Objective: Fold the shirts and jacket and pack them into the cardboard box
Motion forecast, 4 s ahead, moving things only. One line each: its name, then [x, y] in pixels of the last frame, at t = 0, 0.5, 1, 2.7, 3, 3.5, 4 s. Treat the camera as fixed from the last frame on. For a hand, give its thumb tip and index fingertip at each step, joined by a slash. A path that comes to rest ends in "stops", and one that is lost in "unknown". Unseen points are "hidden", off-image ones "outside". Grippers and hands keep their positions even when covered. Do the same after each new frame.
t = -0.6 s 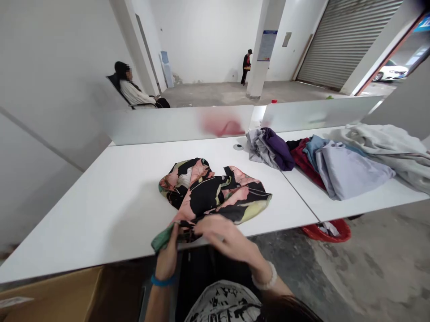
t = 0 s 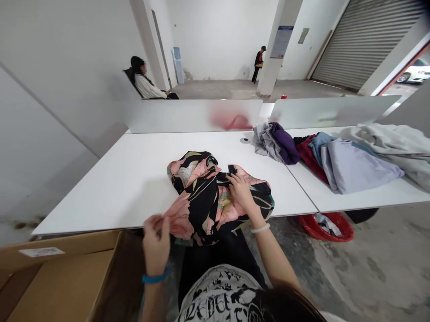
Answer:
black floral shirt: [212, 197] [216, 190] [220, 186] [215, 170] [216, 179] [214, 184] [208, 185]
left hand: [168, 220]/[161, 214] [183, 172]/[185, 172] [187, 196]/[185, 191] [195, 164]/[194, 160] [185, 178]/[187, 182] [190, 160]/[189, 163] [163, 161]/[162, 161]
right hand: [231, 185]/[226, 179] [269, 151]/[267, 151] [270, 173]/[267, 171] [235, 158]/[235, 154] [245, 172]/[246, 173] [249, 160]/[250, 163] [267, 156]/[269, 152]

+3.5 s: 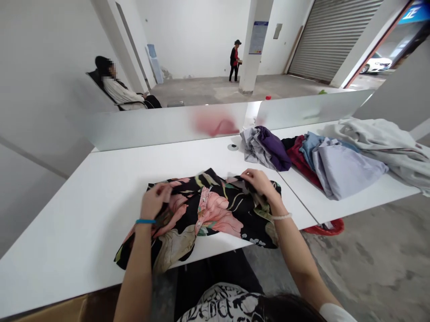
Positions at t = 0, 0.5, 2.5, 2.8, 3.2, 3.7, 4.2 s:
black floral shirt: [204, 211] [196, 214] hidden outside [185, 240] [190, 223] [189, 219]
left hand: [171, 186]/[171, 188] [136, 191]/[137, 190] unknown
right hand: [240, 175]/[241, 178] [259, 170]/[260, 164] unknown

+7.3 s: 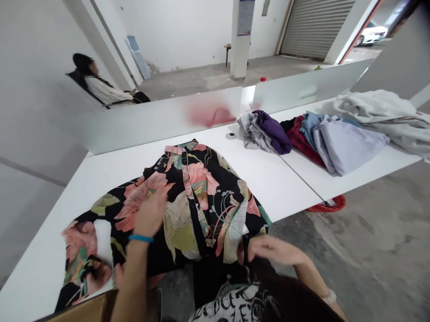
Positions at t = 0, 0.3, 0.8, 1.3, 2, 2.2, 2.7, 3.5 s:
black floral shirt: [187, 206] [181, 203] [186, 204] [192, 204] [187, 202] [185, 201] [180, 196] [182, 200]
left hand: [162, 200]/[165, 189] [198, 214]/[191, 199] [199, 213]/[193, 199] [173, 174]/[171, 172] [159, 173]/[149, 166] [155, 173]/[151, 166] [192, 232]/[192, 223] [186, 261]/[189, 245]
right hand: [252, 252]/[252, 265] [275, 223]/[276, 230] [278, 170]/[271, 167] [204, 159]/[201, 154] [173, 157]/[175, 149] [171, 153]/[173, 146] [174, 145]/[174, 141] [178, 167]/[175, 159]

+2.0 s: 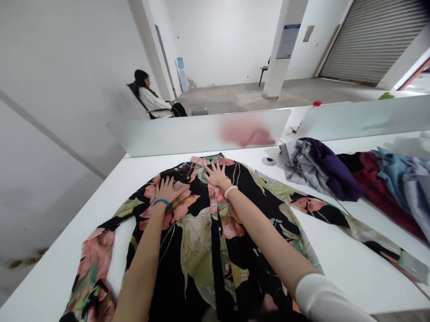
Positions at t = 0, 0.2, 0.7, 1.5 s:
left hand: [186, 189]/[177, 179] [182, 189]/[179, 180] [218, 290]/[218, 273] outside/[214, 314]
right hand: [203, 174]/[205, 165] [201, 169]/[204, 161] [206, 161]/[206, 156] [206, 187]/[205, 177]

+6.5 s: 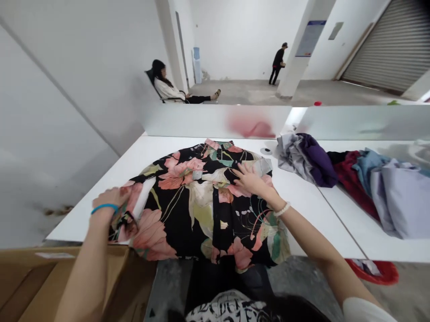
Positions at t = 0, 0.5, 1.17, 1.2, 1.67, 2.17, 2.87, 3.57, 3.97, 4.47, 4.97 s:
right hand: [234, 180]/[232, 170] [197, 190]/[194, 182] [205, 178]/[207, 166] [205, 180]/[206, 166] [213, 147]/[207, 143] [231, 168]/[224, 166] [228, 168]/[224, 164] [223, 168]/[225, 160] [223, 163]/[224, 156] [268, 188]/[265, 193] [279, 258]/[275, 260]

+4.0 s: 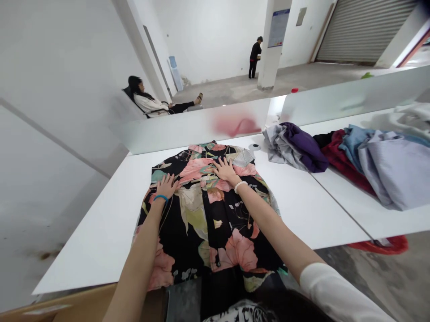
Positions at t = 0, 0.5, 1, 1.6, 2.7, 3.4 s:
black floral shirt: [204, 206] [202, 207] [205, 208] [210, 213] [208, 215] [208, 208]
left hand: [177, 182]/[173, 175] [126, 237]/[124, 231] [137, 271]/[130, 276] [221, 270]/[228, 255] [215, 268]/[222, 262] [141, 305]/[155, 295]
right hand: [213, 169]/[213, 162] [258, 189]/[257, 194] [283, 260]/[281, 262] [307, 257]/[304, 253] [318, 268]/[301, 250] [320, 261]/[314, 262]

